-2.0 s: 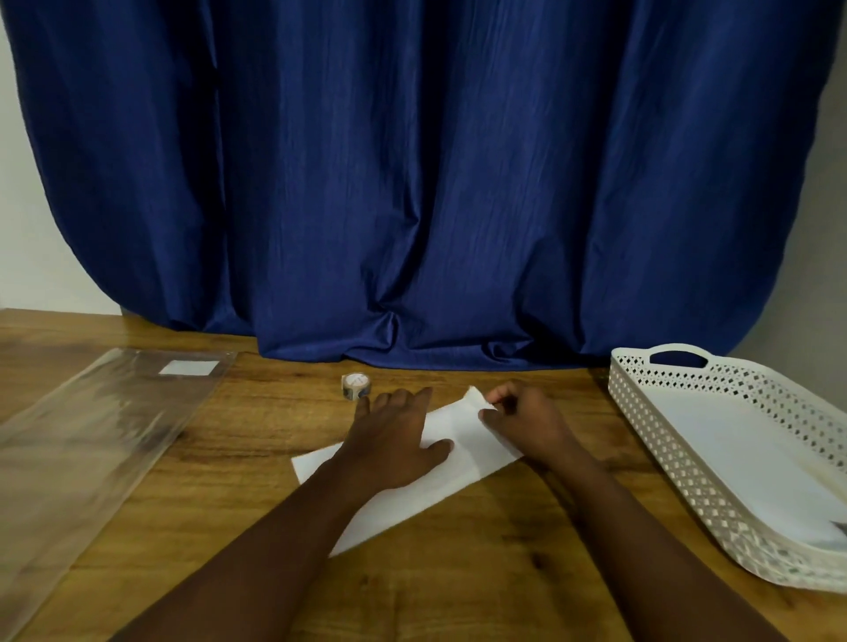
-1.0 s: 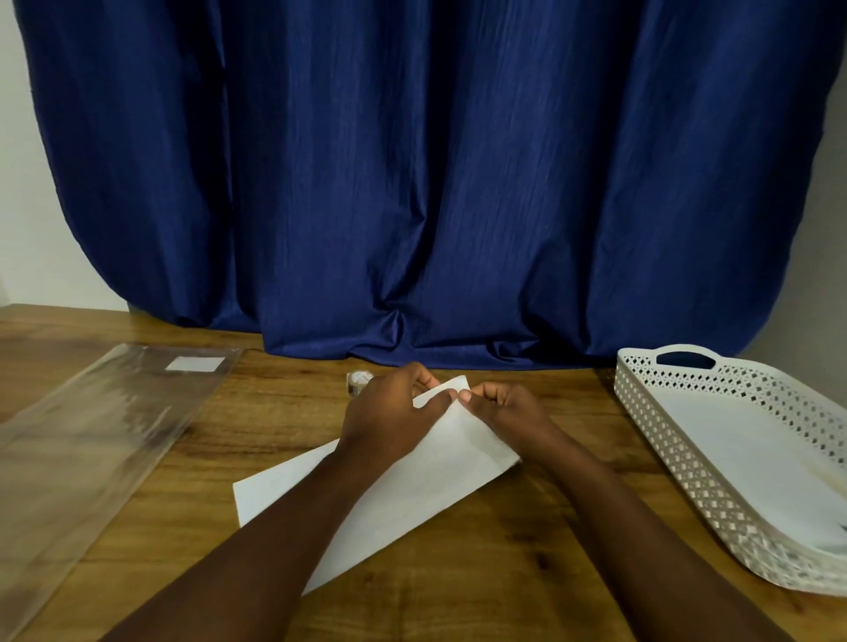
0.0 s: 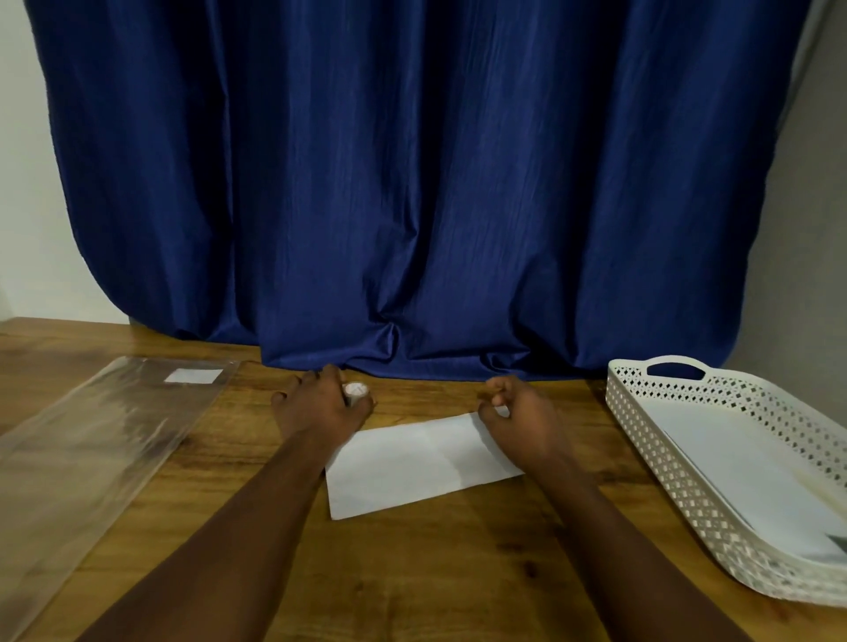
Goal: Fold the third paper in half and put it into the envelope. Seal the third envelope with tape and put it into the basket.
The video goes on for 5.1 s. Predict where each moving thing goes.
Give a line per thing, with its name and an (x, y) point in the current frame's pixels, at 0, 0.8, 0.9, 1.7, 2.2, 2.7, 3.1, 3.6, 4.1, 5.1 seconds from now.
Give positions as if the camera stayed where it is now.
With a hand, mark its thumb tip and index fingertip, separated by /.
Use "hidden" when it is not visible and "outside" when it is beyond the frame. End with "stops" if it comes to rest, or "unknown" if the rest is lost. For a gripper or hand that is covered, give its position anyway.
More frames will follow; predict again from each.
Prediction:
white envelope: (421, 462) (423, 466) (423, 466) (423, 466) (436, 451) (413, 463) stops
small roll of patterned tape: (355, 393) (450, 396) (447, 395) (351, 389) (348, 396) stops
piece of patterned tape: hidden hidden hidden (493, 369) (516, 366) (474, 437) (475, 442) (477, 445) stops
left hand: (373, 394)/(342, 386) (451, 420)/(436, 359) (449, 421)/(439, 365) (361, 396)/(350, 372) (483, 460)/(463, 411) (446, 495)/(451, 436) (441, 491)/(457, 436) (451, 493)/(480, 439) (455, 496)/(484, 452) (458, 495)/(479, 449)
right hand: (482, 404)/(484, 390) (472, 384)/(455, 381) (471, 385)/(459, 383) (503, 367)/(497, 366) (525, 362)/(522, 363) (482, 426)/(477, 431) (480, 429)/(473, 438) (479, 435)/(474, 441) (479, 442)/(481, 432) (473, 430)/(477, 429)

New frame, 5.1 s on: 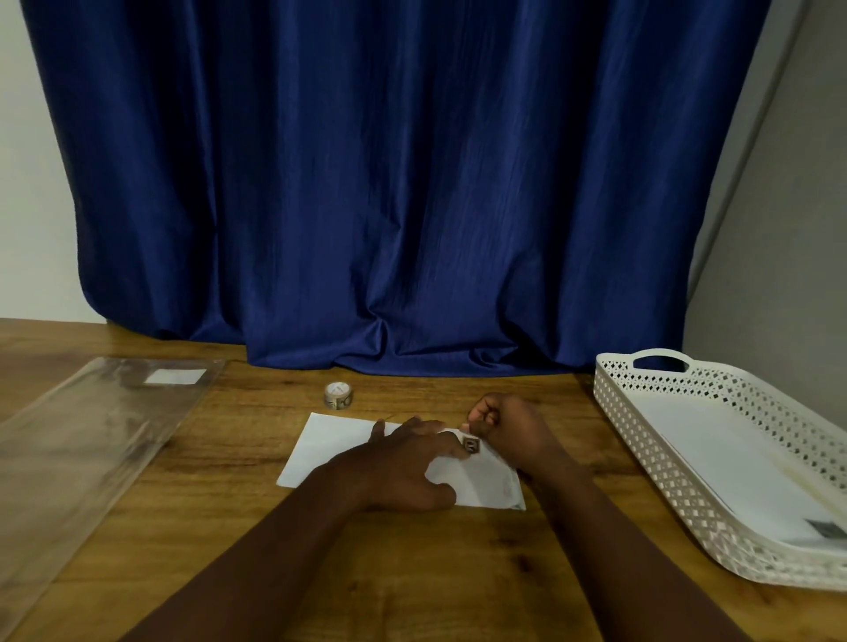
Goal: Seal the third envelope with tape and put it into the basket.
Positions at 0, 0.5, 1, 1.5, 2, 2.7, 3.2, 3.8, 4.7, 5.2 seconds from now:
white envelope: (405, 462) (404, 461) (404, 461) (404, 460) (410, 465) (510, 352) (756, 426) (728, 451) (728, 451) hidden
small roll of patterned tape: (339, 394) (339, 394) (339, 394) (339, 394) (339, 394) (339, 394) (339, 394) (339, 394) (339, 394) (263, 375)
piece of patterned tape: (471, 445) (470, 447) (469, 446) (471, 444) (475, 444) (582, 384) outside (836, 525) hidden hidden
left hand: (451, 492)/(471, 446) (453, 490)/(479, 446) (453, 490)/(477, 445) (459, 472)/(448, 414) (463, 486)/(459, 411) (464, 415)/(456, 351) (476, 481)/(464, 412) (475, 480)/(462, 433) (364, 391)/(346, 355) (286, 377)/(278, 370)
right hand: (464, 426)/(469, 425) (463, 443)/(468, 427) (459, 441)/(466, 424) (468, 419)/(468, 420) (458, 418)/(454, 416) (558, 354)/(577, 350) (815, 427)/outside (710, 342)/(725, 351) (388, 404)/(394, 386) (391, 404)/(397, 385)

